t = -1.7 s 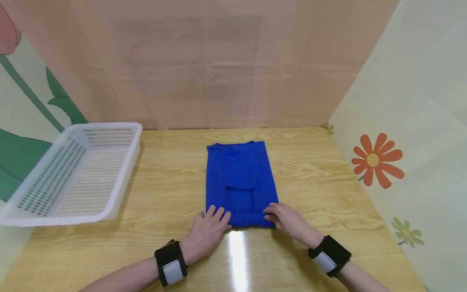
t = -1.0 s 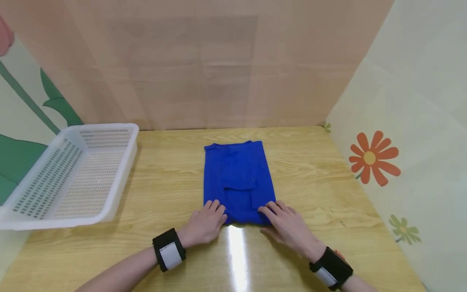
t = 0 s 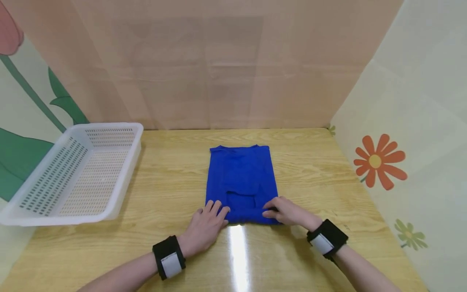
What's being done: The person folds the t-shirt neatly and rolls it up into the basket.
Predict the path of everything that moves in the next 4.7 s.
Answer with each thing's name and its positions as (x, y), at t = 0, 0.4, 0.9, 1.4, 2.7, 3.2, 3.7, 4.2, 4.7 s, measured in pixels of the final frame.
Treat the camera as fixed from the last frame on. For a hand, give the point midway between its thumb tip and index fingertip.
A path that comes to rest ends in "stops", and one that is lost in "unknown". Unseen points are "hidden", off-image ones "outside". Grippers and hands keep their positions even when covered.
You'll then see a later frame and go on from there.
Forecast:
right hand: (276, 216) (273, 212) (273, 214) (273, 210) (272, 216) (273, 215) (272, 215) (273, 208) (272, 206)

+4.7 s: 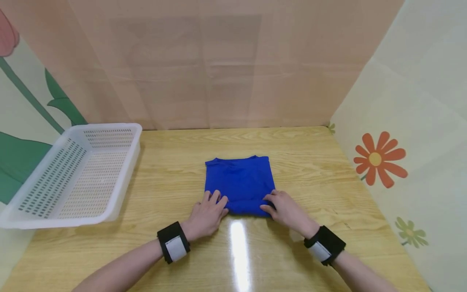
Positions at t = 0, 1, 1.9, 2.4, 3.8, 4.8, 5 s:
left hand: (238, 207) (240, 205) (238, 203) (237, 201) (239, 197) stops
right hand: (273, 205) (271, 206) (274, 205) (271, 204) (267, 196) stops

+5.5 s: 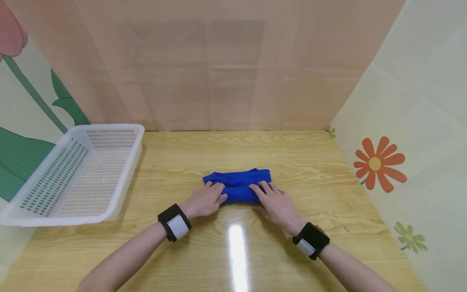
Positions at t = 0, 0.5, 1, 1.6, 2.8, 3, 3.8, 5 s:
blue t-shirt: (238, 187) (237, 186) (236, 185) (235, 183) (234, 178) (234, 178) (232, 175) (234, 182)
left hand: (237, 196) (239, 192) (237, 189) (234, 186) (235, 177) (235, 175) (234, 176) (244, 186)
right hand: (263, 197) (262, 192) (262, 184) (261, 184) (256, 174) (256, 175) (253, 166) (256, 154)

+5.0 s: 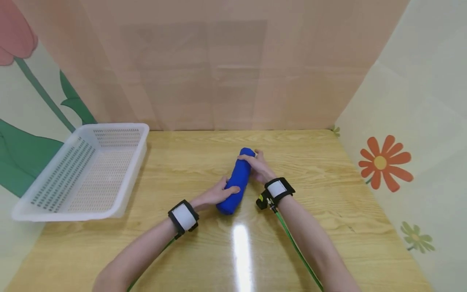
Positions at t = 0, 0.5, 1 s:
blue t-shirt: (237, 181) (217, 173) (187, 168)
left hand: (248, 185) (232, 164) (209, 158)
right hand: (260, 153) (239, 141) (217, 135)

